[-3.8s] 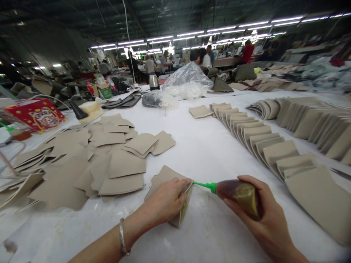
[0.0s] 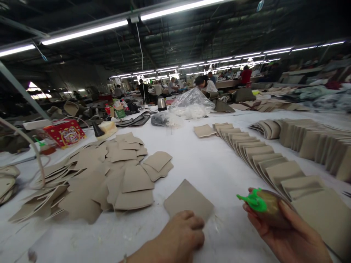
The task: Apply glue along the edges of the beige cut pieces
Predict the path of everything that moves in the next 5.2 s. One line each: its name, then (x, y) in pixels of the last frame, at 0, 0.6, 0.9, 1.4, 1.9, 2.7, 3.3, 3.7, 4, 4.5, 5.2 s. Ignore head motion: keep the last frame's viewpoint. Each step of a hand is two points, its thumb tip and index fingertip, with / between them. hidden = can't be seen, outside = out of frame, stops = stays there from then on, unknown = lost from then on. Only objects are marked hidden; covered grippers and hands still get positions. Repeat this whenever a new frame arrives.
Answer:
glue bottle with green nozzle: (269, 207) (267, 216) (273, 218) (258, 215) (234, 204) (237, 207) (236, 198) (236, 203) (235, 209) (234, 221) (236, 222)
beige cut piece: (188, 205) (182, 214) (180, 212) (177, 209) (177, 206) (177, 204) (177, 204) (177, 206) (177, 208) stops
left hand: (192, 251)/(203, 249) (193, 240)/(195, 221) (196, 236)/(197, 220) (190, 211)/(197, 203) (189, 208)/(199, 198) (191, 210)/(199, 202) (191, 212)/(199, 203) (191, 212)/(198, 203) (191, 212)/(197, 201) (193, 215)/(197, 202) (194, 217)/(197, 203)
right hand: (274, 197)/(263, 192) (268, 211)/(257, 199) (272, 213)/(262, 197) (249, 214)/(255, 197) (223, 205)/(230, 187) (227, 205)/(235, 191) (226, 200)/(235, 187) (226, 204)/(233, 191) (226, 213)/(232, 198) (225, 220)/(227, 204) (227, 224)/(229, 205)

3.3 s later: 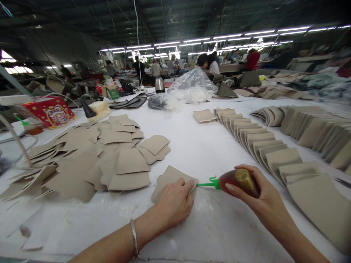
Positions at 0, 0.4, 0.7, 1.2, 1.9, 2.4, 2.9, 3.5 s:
glue bottle with green nozzle: (237, 183) (237, 187) (235, 193) (234, 204) (236, 205) (237, 198) (238, 198) (242, 186)
right hand: (227, 184)/(236, 172) (227, 188)/(234, 176) (227, 196)/(232, 182) (225, 204)/(227, 188) (227, 207)/(229, 189) (229, 200)/(233, 184) (231, 196)/(235, 180) (232, 187)/(239, 173)

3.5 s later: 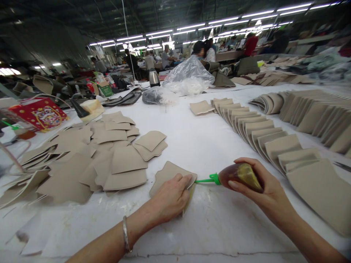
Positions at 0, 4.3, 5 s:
glue bottle with green nozzle: (239, 178) (289, 183) (272, 186)
beige cut piece: (173, 185) (202, 107) (202, 107)
beige cut piece: (150, 140) (191, 185) (177, 182)
left hand: (186, 188)/(194, 178) (204, 192)/(206, 199) (194, 201)/(196, 187)
right hand: (230, 180)/(236, 164) (301, 179)/(276, 172) (277, 181)/(265, 171)

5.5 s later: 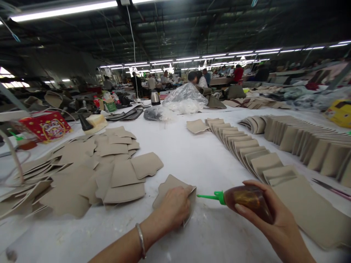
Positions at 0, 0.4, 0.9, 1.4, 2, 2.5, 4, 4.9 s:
glue bottle with green nozzle: (246, 202) (234, 196) (235, 197) (234, 194) (235, 196) (233, 205) (234, 216) (235, 204)
right hand: (237, 202)/(244, 184) (227, 197)/(233, 182) (229, 198)/(236, 183) (225, 194)/(234, 182) (226, 195)/(233, 183) (225, 204)/(230, 190) (228, 213)/(231, 196) (228, 204)/(233, 191)

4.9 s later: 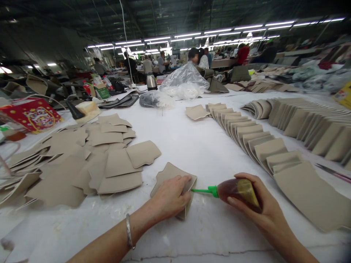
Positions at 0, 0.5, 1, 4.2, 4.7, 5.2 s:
glue bottle with green nozzle: (237, 193) (236, 206) (237, 204) hidden hidden hidden
beige cut piece: (173, 187) (174, 187) (173, 188) (199, 112) stops
beige cut piece: (143, 153) (143, 153) (143, 153) (137, 150) (134, 144) (169, 173)
left hand: (186, 192)/(193, 180) (186, 193)/(192, 178) (187, 192)/(191, 178) (150, 159)/(156, 150) (144, 147)/(146, 146) (154, 164)/(159, 156)
right hand: (231, 193)/(236, 179) (232, 203)/(233, 185) (230, 205)/(233, 186) unknown

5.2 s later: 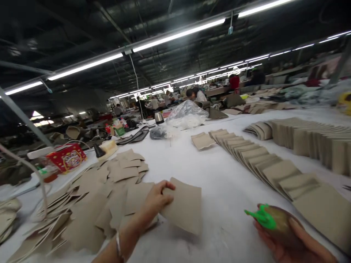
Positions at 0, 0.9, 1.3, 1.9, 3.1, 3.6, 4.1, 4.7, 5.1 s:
glue bottle with green nozzle: hidden (273, 230) (260, 216) (238, 216) (239, 210) (238, 231) (240, 235) (242, 228) (243, 214)
beige cut piece: (182, 206) (185, 216) (185, 217) (184, 214) (183, 215) (184, 218) stops
left hand: (167, 198)/(171, 189) (201, 234)/(199, 219) (194, 217)/(204, 204) (195, 219)/(204, 214) (196, 224)/(203, 214) (196, 225)/(202, 213) stops

